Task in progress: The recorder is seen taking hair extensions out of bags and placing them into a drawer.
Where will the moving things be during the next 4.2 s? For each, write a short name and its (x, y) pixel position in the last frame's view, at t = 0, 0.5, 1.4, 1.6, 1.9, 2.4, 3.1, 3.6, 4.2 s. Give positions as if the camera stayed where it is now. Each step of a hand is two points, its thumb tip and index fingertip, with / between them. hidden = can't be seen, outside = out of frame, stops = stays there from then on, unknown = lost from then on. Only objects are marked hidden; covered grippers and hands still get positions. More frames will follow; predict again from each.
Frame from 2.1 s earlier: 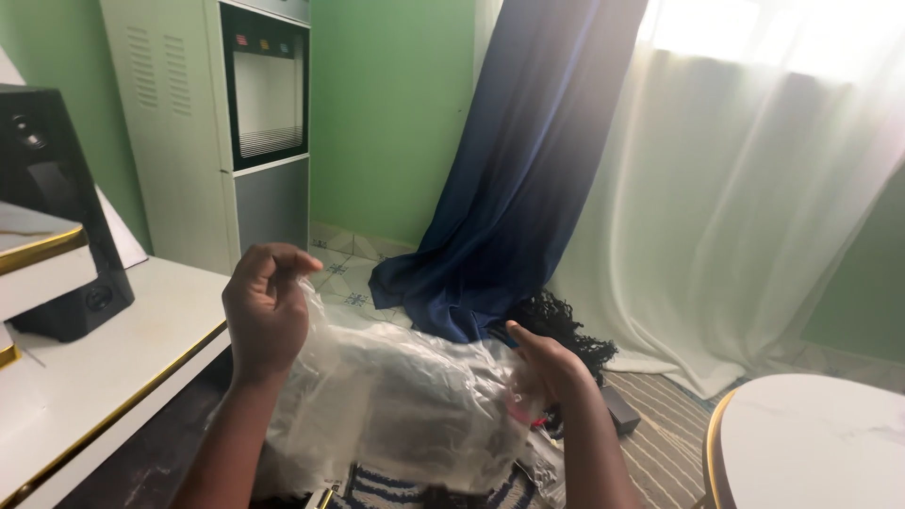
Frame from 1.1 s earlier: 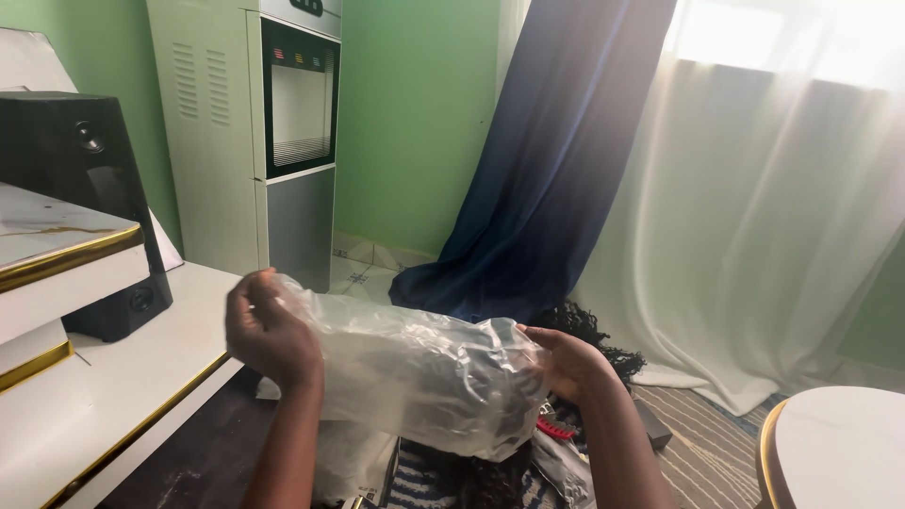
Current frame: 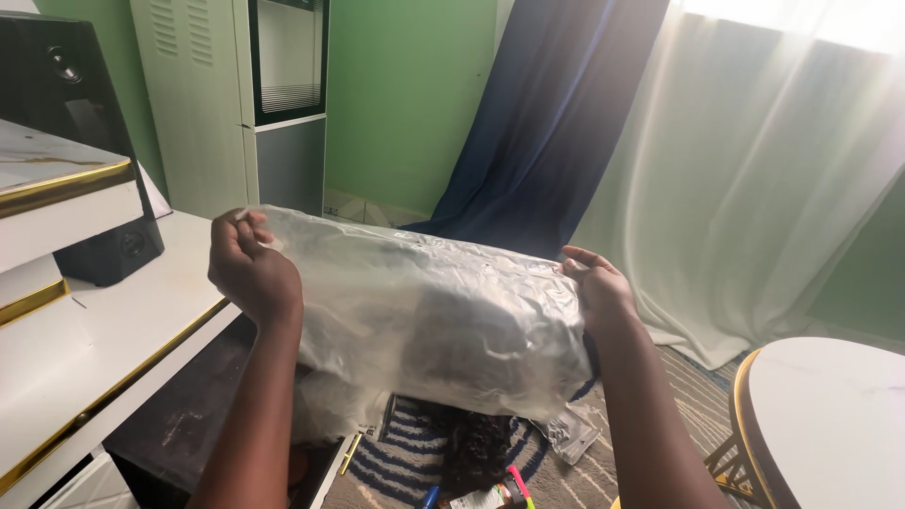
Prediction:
clear plastic bag: (431, 318) (429, 349) (469, 356) (455, 356) (453, 357) (471, 362) (450, 355) (459, 362) (469, 367)
left hand: (242, 225)/(261, 220) (282, 214)/(300, 217) (434, 267)/(426, 266) (425, 239)/(403, 245) (438, 241)/(431, 244) (452, 275)/(431, 279) (398, 249)/(386, 233) (471, 269)/(463, 270) (451, 240)/(451, 256)
right hand: (569, 261)/(564, 249) (620, 279)/(624, 287) (513, 228)/(510, 229) (510, 215)/(506, 213) (515, 208)/(509, 222) (549, 216)/(540, 215) (554, 210)/(540, 211) (510, 215)/(504, 204) (487, 287)/(493, 262)

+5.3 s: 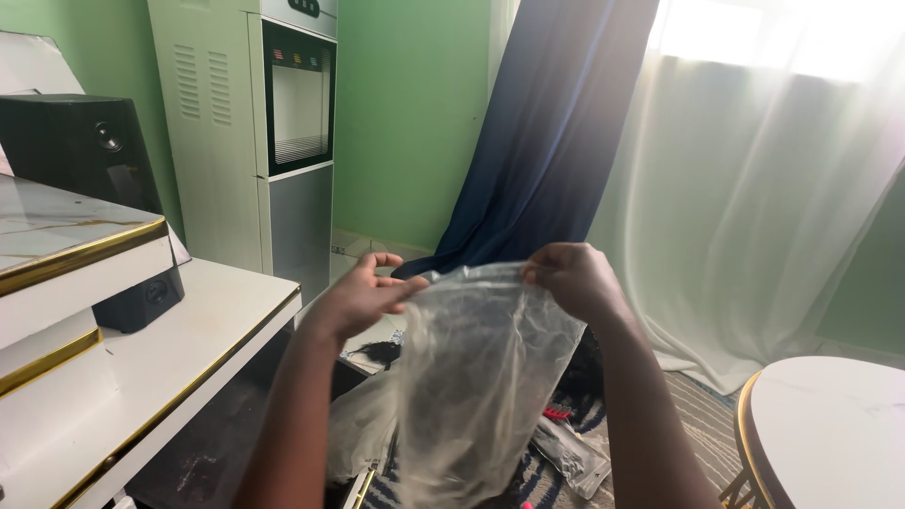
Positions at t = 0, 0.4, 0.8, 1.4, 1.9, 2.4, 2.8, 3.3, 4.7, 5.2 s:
clear plastic bag: (478, 379) (466, 370) (480, 387) (478, 385) (497, 355) (487, 373) (443, 387) (501, 385) (493, 357) (447, 366)
left hand: (424, 286)/(397, 268) (461, 298)/(453, 305) (474, 301)/(480, 316) (453, 305)/(459, 305) (403, 344)/(407, 333) (379, 309)/(389, 298) (431, 299)/(428, 263) (428, 279)/(416, 283) (410, 294)/(347, 287) (411, 281)/(395, 277)
right hand: (527, 275)/(528, 270) (508, 258)/(513, 217) (512, 239)/(512, 242) (480, 242)/(489, 262) (604, 224)/(605, 238) (605, 266)/(638, 271) (457, 319)/(456, 304) (480, 299)/(452, 288) (543, 267)/(526, 270) (535, 266)/(530, 265)

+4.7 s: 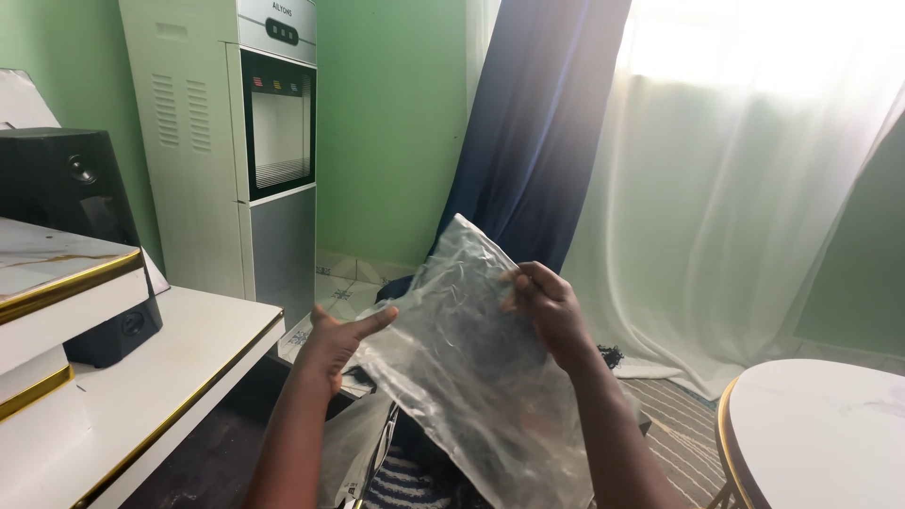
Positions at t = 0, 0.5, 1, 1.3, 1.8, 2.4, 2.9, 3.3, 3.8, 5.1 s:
clear plastic bag: (474, 368) (428, 379) (451, 379) (452, 382) (460, 372) (497, 293) (455, 360) (403, 399) (401, 422) (411, 426)
left hand: (388, 310)/(327, 306) (388, 297)/(373, 293) (373, 291)/(377, 282) (359, 282)/(379, 284) (367, 261)/(370, 265) (416, 302)/(406, 309) (412, 390)/(408, 337) (495, 386)/(436, 330) (433, 376)/(436, 371) (423, 379)/(428, 377)
right hand: (518, 277)/(502, 280) (509, 277)/(506, 275) (528, 282)/(533, 288) (554, 268)/(525, 276) (570, 254)/(555, 261) (644, 250)/(623, 249) (562, 298)/(546, 301) (486, 296)/(475, 297) (516, 381)/(509, 385) (520, 464)/(520, 463)

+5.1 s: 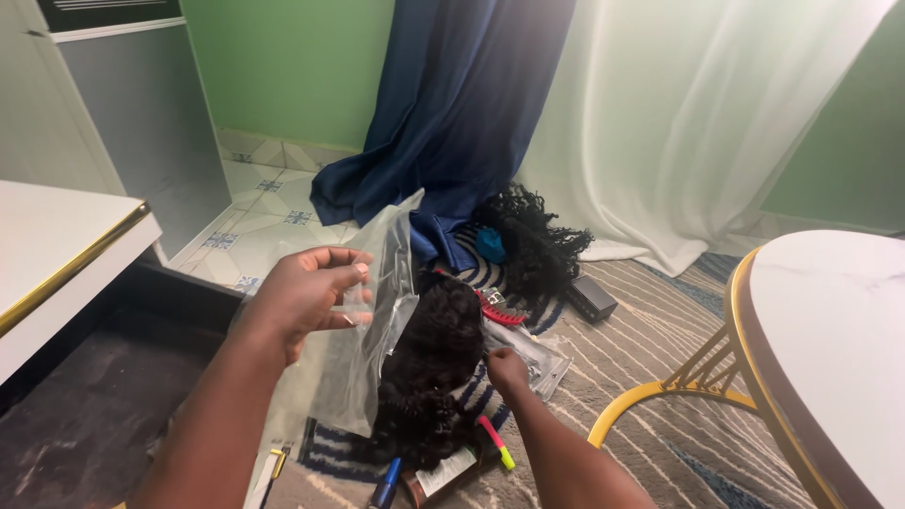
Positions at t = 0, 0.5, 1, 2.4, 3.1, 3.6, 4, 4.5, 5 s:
clear plastic bag: (353, 332) (363, 317) (351, 300) (209, 358) (262, 365) (237, 345) (230, 342) (217, 342) (212, 331)
long wavy black hair extension: (436, 346) (447, 316) (432, 286) (352, 294) (333, 292) (317, 261) (301, 262) (298, 232) (374, 270)
left hand: (366, 271)/(373, 268) (388, 265)/(392, 259) (360, 240)/(349, 228) (329, 98)/(323, 145) (291, 91)/(306, 153) (218, 51)/(238, 124) (158, 36)/(192, 124) (160, 1)/(175, 95) (373, 92)/(327, 140)
right hand: (491, 355)/(490, 354) (456, 356)/(473, 344) (456, 301)/(475, 289) (373, 102)/(381, 104) (370, 172)/(373, 154) (538, 102)/(540, 99) (599, 222)/(599, 213) (596, 293)/(598, 293) (414, 142)/(441, 53)

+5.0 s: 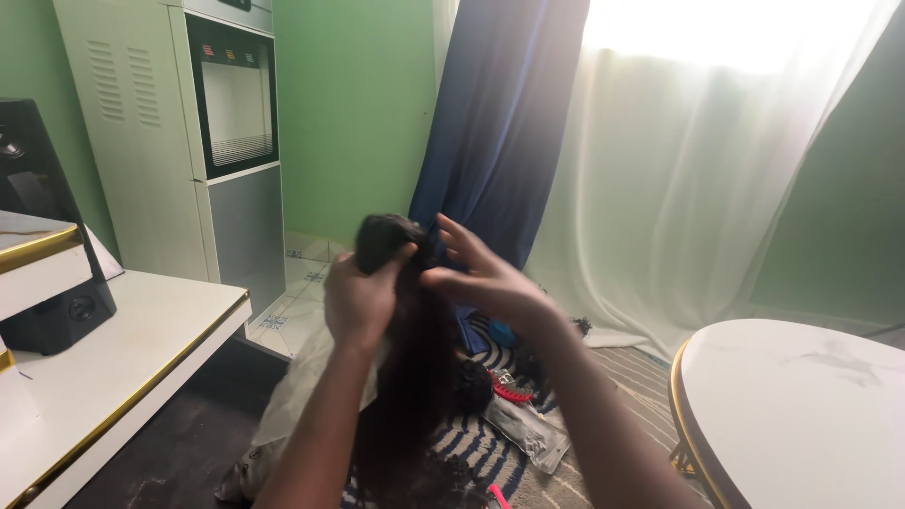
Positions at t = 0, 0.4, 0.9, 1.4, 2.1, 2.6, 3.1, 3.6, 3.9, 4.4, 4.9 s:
clear plastic bag: (311, 382) (301, 400) (345, 366) (351, 367) (349, 283) (410, 337) (375, 332) (320, 338) (284, 315) (318, 403) (273, 381)
long wavy black hair extension: (407, 346) (419, 377) (463, 349) (455, 361) (432, 414) (439, 443) (435, 414) (396, 440) (362, 431) (369, 455) (372, 333)
left hand: (411, 246)/(382, 268) (411, 276)/(385, 270) (359, 261)/(373, 272) (335, 327)/(331, 291) (429, 328)/(445, 313) (451, 374)/(459, 366) (356, 285)/(375, 292) (405, 282)/(405, 300) (420, 320)/(412, 326) (391, 333)/(397, 341) (264, 269)/(282, 288)
right hand: (433, 277)/(450, 219) (366, 262)/(397, 239) (500, 218)/(489, 220) (477, 223)/(452, 225) (416, 357)/(408, 368) (408, 353)/(402, 355) (400, 351)/(391, 346) (362, 375)/(369, 349) (336, 379)/(331, 357) (334, 393)/(328, 367) (344, 436)/(359, 456)

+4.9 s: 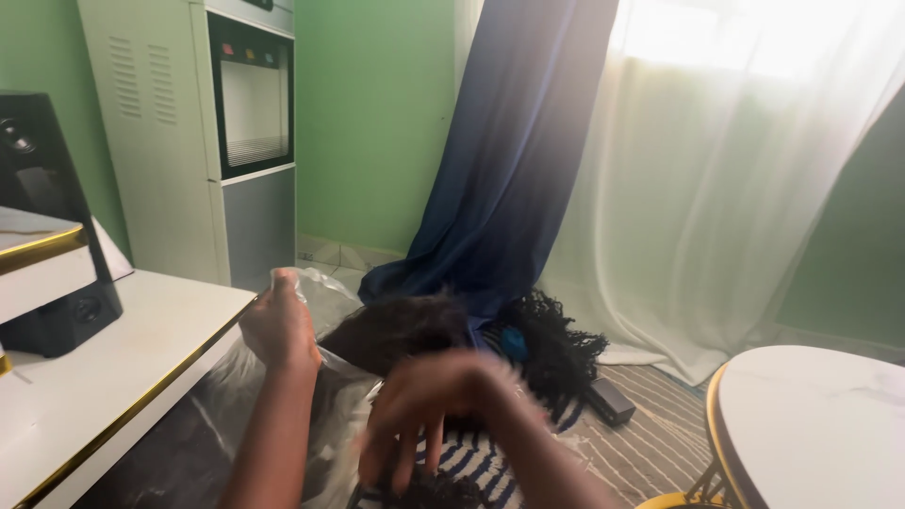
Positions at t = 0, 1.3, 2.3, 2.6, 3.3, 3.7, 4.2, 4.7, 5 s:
clear plastic bag: (290, 382) (377, 359) (436, 385) (367, 372) (370, 405) (371, 396) (373, 388) (365, 383) (353, 389)
long wavy black hair extension: (389, 336) (377, 364) (396, 414) (349, 412) (349, 423) (348, 418) (353, 404) (348, 380) (338, 382)
curly black hair bundle: (489, 405) (489, 405) (489, 405) (489, 405) (489, 405) (489, 405) (489, 405) (457, 323) (449, 332)
left hand: (286, 269)/(302, 288) (486, 301)/(483, 336) (429, 281)/(437, 306) (329, 240)/(350, 251) (369, 293)/(376, 306) (366, 291)/(370, 306) (364, 290)/(374, 299) (348, 303)/(360, 313) (351, 303)/(359, 317)
right hand: (363, 441)/(375, 463) (440, 341)/(423, 346) (399, 323)/(388, 309) (360, 334)/(347, 316) (539, 413)/(537, 417) (458, 440)/(459, 441) (490, 411)/(502, 404) (466, 381)/(503, 384) (459, 403)/(480, 388)

